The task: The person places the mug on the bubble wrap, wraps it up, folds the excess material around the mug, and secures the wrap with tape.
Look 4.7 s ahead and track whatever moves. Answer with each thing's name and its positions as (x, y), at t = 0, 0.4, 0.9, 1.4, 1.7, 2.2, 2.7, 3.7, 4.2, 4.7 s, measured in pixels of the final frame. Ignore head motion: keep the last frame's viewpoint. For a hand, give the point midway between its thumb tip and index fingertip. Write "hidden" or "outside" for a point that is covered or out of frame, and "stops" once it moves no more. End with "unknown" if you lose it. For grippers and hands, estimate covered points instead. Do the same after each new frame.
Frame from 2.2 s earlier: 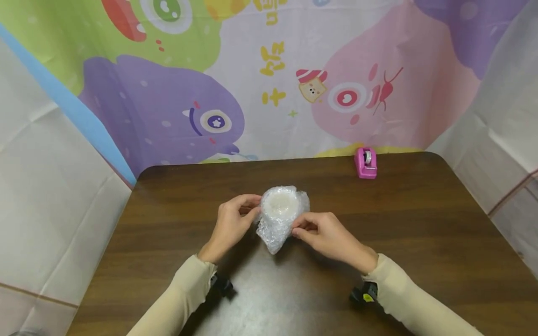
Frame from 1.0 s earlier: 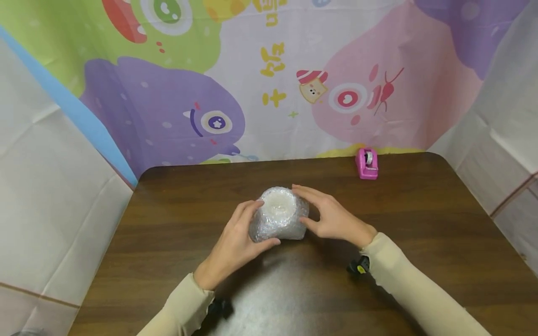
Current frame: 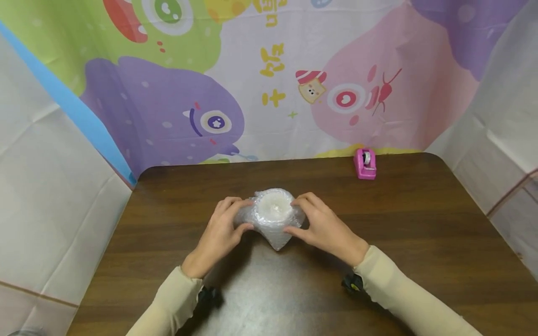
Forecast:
white mug in bubble wrap: (274, 216) (274, 216) (274, 216) (270, 213) (267, 210) (258, 205) (251, 200) (242, 194) stops
left hand: (253, 213) (253, 215) (254, 214) (251, 212) (247, 209) (240, 204) (233, 200) (225, 194) stops
right hand: (285, 216) (286, 214) (284, 215) (281, 213) (276, 210) (268, 204) (261, 198) (253, 190) stops

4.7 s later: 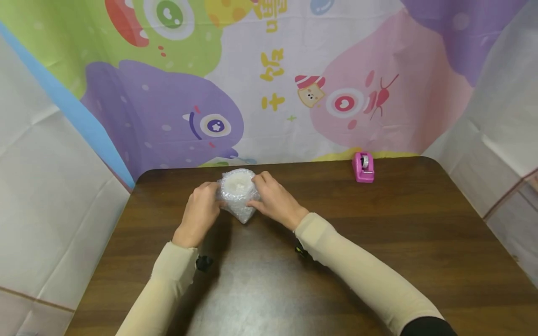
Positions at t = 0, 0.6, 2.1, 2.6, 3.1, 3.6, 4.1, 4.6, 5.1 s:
white mug in bubble wrap: (238, 193) (237, 191) (232, 187) (230, 186) (230, 185) (228, 183) (227, 182) stops
left hand: (222, 194) (216, 194) (215, 187) (214, 185) (212, 185) (212, 184) (211, 183) stops
right hand: (249, 191) (247, 190) (242, 186) (241, 184) (240, 182) (238, 181) (237, 180) stops

